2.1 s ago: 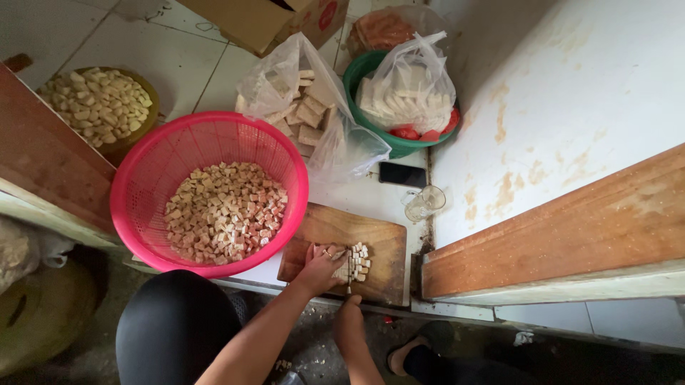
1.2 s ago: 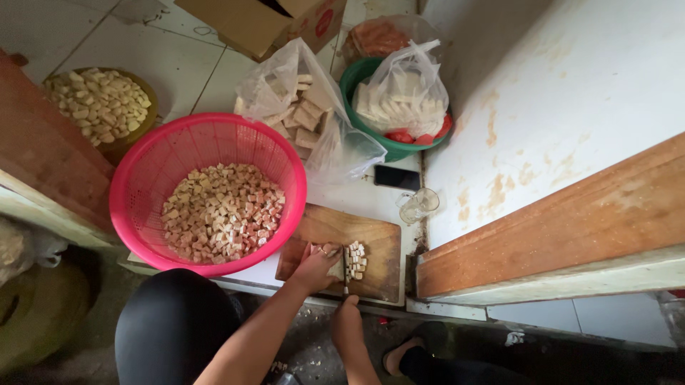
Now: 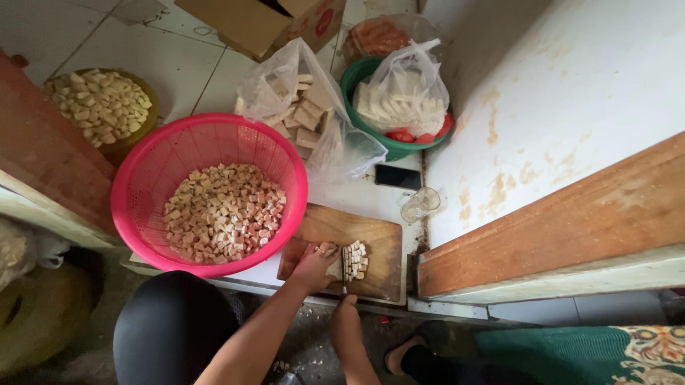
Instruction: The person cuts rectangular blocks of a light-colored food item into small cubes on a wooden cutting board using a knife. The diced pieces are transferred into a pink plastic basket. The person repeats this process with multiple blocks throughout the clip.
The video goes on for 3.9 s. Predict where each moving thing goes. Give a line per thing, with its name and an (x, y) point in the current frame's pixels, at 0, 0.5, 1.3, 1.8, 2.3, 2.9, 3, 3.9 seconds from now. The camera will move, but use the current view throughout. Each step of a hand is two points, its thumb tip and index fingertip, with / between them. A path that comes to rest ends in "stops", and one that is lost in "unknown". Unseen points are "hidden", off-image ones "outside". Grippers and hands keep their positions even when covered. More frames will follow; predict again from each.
kitchen knife: (344, 273) (342, 270) (340, 272) (341, 265) (338, 272) (338, 266) (337, 265) (331, 267)
right hand: (344, 304)/(346, 306) (337, 298)/(343, 297) (344, 292)/(336, 307) (335, 295)/(343, 296) (337, 299)/(336, 303) (333, 294)/(341, 293) (333, 294)/(341, 294) (335, 287)/(328, 297)

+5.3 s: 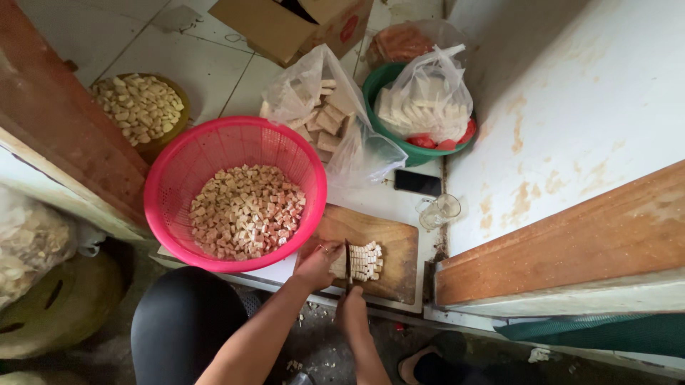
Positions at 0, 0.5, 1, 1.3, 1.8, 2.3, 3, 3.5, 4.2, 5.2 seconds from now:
right hand: (343, 293)/(351, 294) (345, 297)/(346, 302) (345, 293)/(337, 302) (349, 297)/(353, 299) (346, 299)/(353, 302) (345, 303)/(344, 309) (343, 298)/(351, 300) (343, 292)/(335, 307) (338, 297)/(346, 299) (346, 295)/(330, 307)

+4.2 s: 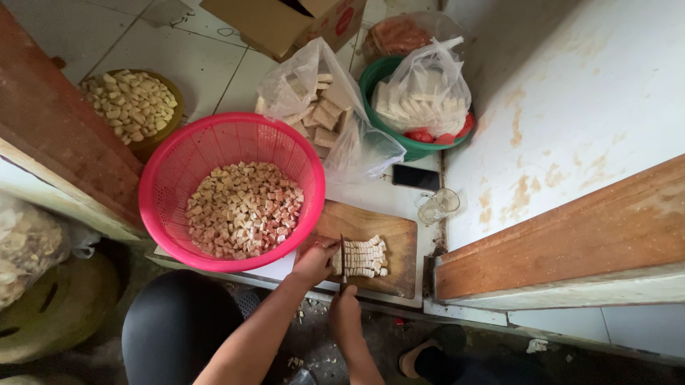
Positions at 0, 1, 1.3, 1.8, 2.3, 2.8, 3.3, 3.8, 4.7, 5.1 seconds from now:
right hand: (337, 293)/(345, 295) (345, 290)/(330, 302) (338, 289)/(346, 291) (337, 296)/(344, 298) (342, 299)/(342, 302) (341, 286)/(336, 293) (338, 294)/(345, 297) (337, 297)/(344, 301) (339, 308)/(346, 302) (343, 300)/(344, 304)

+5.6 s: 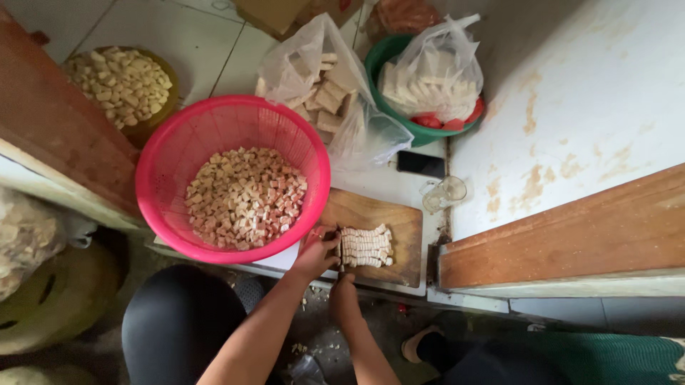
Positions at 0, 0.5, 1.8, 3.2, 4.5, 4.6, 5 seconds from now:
kitchen knife: (341, 255) (361, 235) (481, 266) (471, 196) (408, 237) (412, 234) (409, 196)
wooden cutting board: (362, 237) (362, 237) (406, 257) (393, 209) (361, 244) stops
sliced tempeh block: (365, 246) (364, 245) (402, 264) hidden hidden hidden hidden
left hand: (338, 262)/(339, 238) (338, 248)/(337, 227) (342, 246)/(348, 223) (326, 214)/(311, 189) (254, 187)/(262, 173) (253, 193)/(256, 183) (270, 175)/(263, 160)
right hand: (339, 277)/(340, 280) (363, 264)/(372, 269) (457, 289)/(464, 296) (459, 225)/(470, 233) (396, 252)/(413, 252) (401, 251)/(419, 244) (410, 229)/(425, 225)

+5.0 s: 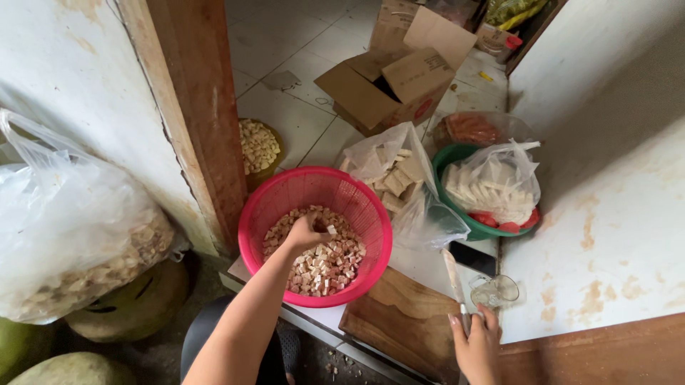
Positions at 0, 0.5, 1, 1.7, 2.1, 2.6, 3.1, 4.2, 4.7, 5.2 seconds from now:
kitchen knife: (456, 287) (446, 292) (433, 306) (437, 310) (440, 303) (432, 337) (437, 357) (465, 296) (442, 295) (423, 332)
whole rectangular tempeh block: hidden hidden hidden hidden hidden hidden (386, 233) (414, 238) (382, 296) (385, 303)
left hand: (331, 237)/(327, 223) (342, 237)/(343, 232) (324, 243)/(336, 238) (304, 215)/(303, 204) (351, 223)/(353, 214) (390, 211)/(385, 203) (397, 236)/(377, 234) (403, 238)/(401, 220) (379, 327)/(389, 304) (383, 324)/(380, 287)
right hand: (454, 321)/(469, 321) (454, 329)/(468, 329) (445, 337)/(458, 334) (450, 342)/(461, 335) (455, 333)/(465, 324) (454, 360)/(462, 345) (458, 370)/(467, 355) (476, 330)/(486, 316) (450, 321)/(461, 322) (415, 353)/(425, 365)

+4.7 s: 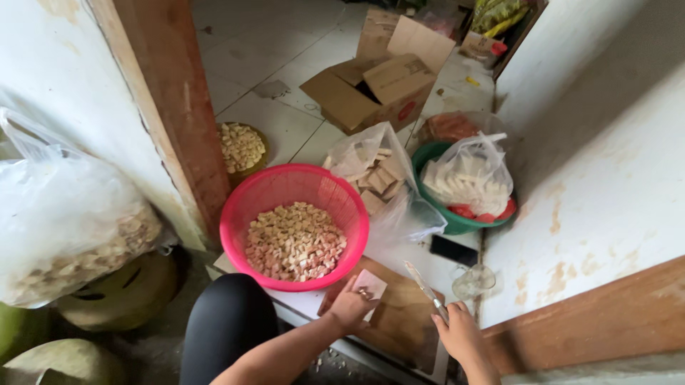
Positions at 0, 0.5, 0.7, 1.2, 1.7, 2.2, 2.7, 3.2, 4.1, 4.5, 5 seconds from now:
kitchen knife: (426, 289) (410, 328) (404, 336) (388, 324) (377, 317) (377, 319) (377, 321) (377, 321) (380, 329) (378, 346) (377, 348)
whole rectangular tempeh block: (368, 292) (371, 298) (373, 306) (370, 312) (367, 313) (366, 316) (368, 316) (369, 320) (373, 319) stops
left hand: (366, 322)/(375, 300) (370, 319)/(366, 283) (371, 322)/(362, 283) (370, 330)/(370, 288) (367, 318)/(375, 290) (366, 321)/(375, 293) (368, 321)/(376, 294) (361, 333)/(377, 296) (363, 351)/(377, 294) stops
right hand: (434, 314)/(446, 315) (402, 348)/(412, 361) (397, 352)/(403, 367) (383, 341)/(388, 346) (371, 335)/(376, 339) (369, 337)/(375, 344) (370, 340)/(375, 348) (374, 343)/(378, 348) (385, 359)/(380, 364) (373, 376)/(379, 384) (366, 375)/(373, 380)

